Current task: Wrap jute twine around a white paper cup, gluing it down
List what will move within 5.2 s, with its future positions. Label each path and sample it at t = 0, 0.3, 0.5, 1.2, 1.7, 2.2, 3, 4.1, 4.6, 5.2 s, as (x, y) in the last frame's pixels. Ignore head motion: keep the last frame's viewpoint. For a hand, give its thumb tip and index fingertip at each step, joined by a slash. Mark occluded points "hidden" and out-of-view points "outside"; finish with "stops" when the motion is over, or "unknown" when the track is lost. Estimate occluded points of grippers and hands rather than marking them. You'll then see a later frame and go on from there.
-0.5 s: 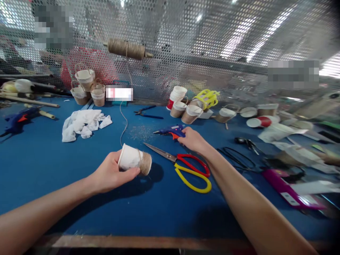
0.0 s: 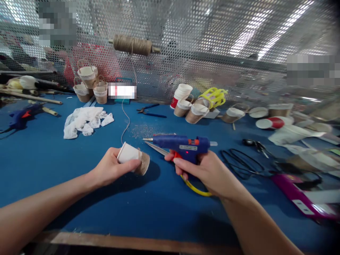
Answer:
white paper cup partly wrapped in twine: (134, 159) (133, 157) (133, 156) (142, 163) (148, 160) (148, 161) (134, 157) stops
blue hot glue gun: (184, 147) (185, 158) (181, 164) (175, 152) (179, 151) (179, 151) (176, 167) (174, 173) (174, 173) (177, 167)
left hand: (142, 163)/(136, 168) (140, 160)/(139, 162) (139, 159)/(139, 161) (144, 167)/(148, 172) (144, 165)/(142, 145) (143, 162)/(144, 153) (136, 148)/(133, 148) (135, 149)/(133, 148) stops
right hand: (173, 159)/(169, 157) (171, 169)/(173, 173) (169, 171)/(172, 175) (159, 162)/(160, 160) (163, 161)/(162, 158) (162, 160)/(162, 159) (165, 176)/(168, 170) (167, 182)/(169, 180) (165, 183)/(171, 183) (169, 176)/(170, 173)

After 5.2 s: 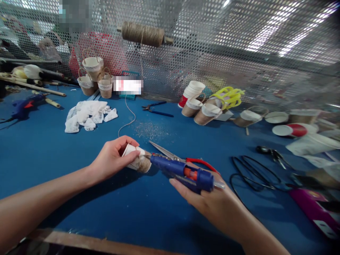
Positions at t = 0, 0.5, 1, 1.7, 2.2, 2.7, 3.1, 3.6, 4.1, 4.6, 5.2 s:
blue hot glue gun: (184, 174) (179, 181) (184, 171) (186, 165) (187, 169) (180, 180) (178, 183) (186, 169) (189, 164) (192, 167) (194, 163)
left hand: (139, 151)/(137, 149) (138, 149)/(136, 147) (138, 153)/(137, 149) (138, 156)/(137, 151) (138, 155)/(137, 151) (139, 149)/(136, 146) (139, 148)/(135, 146) (138, 153)/(138, 150) (136, 155)/(137, 151) (135, 156)/(138, 151) (134, 158)/(138, 154)
right hand: (175, 182)/(175, 178) (170, 188)/(177, 190) (173, 181)/(176, 183) (172, 174)/(179, 183) (173, 179)/(174, 180) (170, 188)/(173, 186) (169, 187)/(178, 192) (174, 176)/(178, 185) (174, 172)/(176, 176) (176, 174)/(183, 181) (178, 173)/(187, 183)

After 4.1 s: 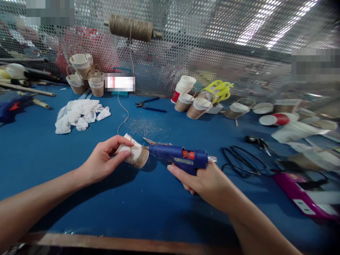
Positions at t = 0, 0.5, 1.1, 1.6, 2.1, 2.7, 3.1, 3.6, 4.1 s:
white paper cup partly wrapped in twine: (133, 151) (134, 150) (135, 151) (135, 151) (134, 151) (131, 147) (129, 144) (134, 147) (139, 154)
blue hot glue gun: (181, 157) (185, 159) (187, 156) (188, 159) (184, 163) (189, 151) (183, 125) (165, 127) (178, 129)
strand of jute twine: (128, 115) (128, 115) (128, 115) (128, 115) (128, 115) (128, 115) (128, 115) (128, 115) (141, 120)
left hand: (129, 151)/(131, 147) (129, 153)/(132, 148) (128, 155)/(132, 151) (128, 154)/(132, 150) (129, 151)/(131, 146) (128, 147)/(129, 141) (126, 142)/(123, 126) (129, 149)/(127, 128) (132, 158)/(131, 134)
right hand: (167, 166)/(170, 169) (169, 168)/(176, 174) (171, 166)/(180, 175) (171, 169)/(172, 170) (169, 173)/(174, 178) (174, 165)/(172, 167) (177, 127)/(180, 135) (164, 126)/(167, 137) (144, 135)/(146, 138)

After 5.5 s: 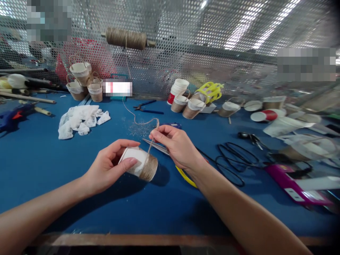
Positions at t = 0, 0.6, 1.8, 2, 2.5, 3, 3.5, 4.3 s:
white paper cup partly wrapped in twine: (140, 164) (139, 162) (138, 160) (138, 159) (126, 144) (127, 145) (131, 151) (132, 154)
strand of jute twine: (147, 123) (149, 121) (142, 128) (141, 129) (134, 128) (131, 120) (132, 121) (133, 116)
left hand: (136, 159)/(138, 147) (136, 157)/(137, 146) (133, 156)/(136, 147) (133, 156)/(135, 147) (124, 134)/(122, 131) (126, 139)/(125, 125) (138, 155)/(134, 137) (137, 155)/(136, 144)
right hand: (150, 132)/(152, 136) (153, 130)/(154, 134) (145, 138)/(148, 144) (143, 140)/(146, 145) (148, 133)/(149, 141) (140, 152)/(146, 154) (142, 160)/(147, 162) (148, 154)/(149, 156)

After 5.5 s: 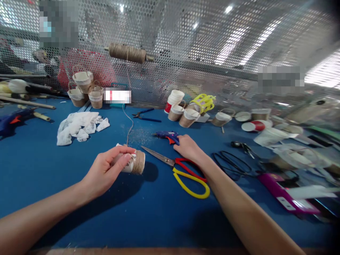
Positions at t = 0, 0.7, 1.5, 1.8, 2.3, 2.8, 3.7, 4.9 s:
blue hot glue gun: (171, 137) (174, 152) (168, 160) (168, 164) (167, 166) (165, 169) (167, 159) hidden
right hand: (171, 138)/(171, 135) (163, 162)/(164, 164) (160, 167)/(164, 174) (161, 171)/(163, 175) (161, 173)/(159, 173) (159, 174)/(161, 177) (160, 166)/(169, 176) unknown

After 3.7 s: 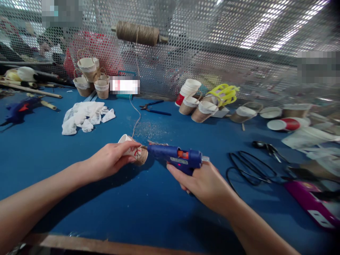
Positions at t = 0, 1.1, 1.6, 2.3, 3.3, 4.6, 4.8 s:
blue hot glue gun: (177, 157) hidden (178, 162) (180, 153) (195, 157) (194, 161) (194, 158)
left hand: (132, 156)/(139, 146) (133, 154)/(138, 145) (133, 154)/(138, 145) (130, 141)/(133, 142) (129, 151)/(138, 130) stops

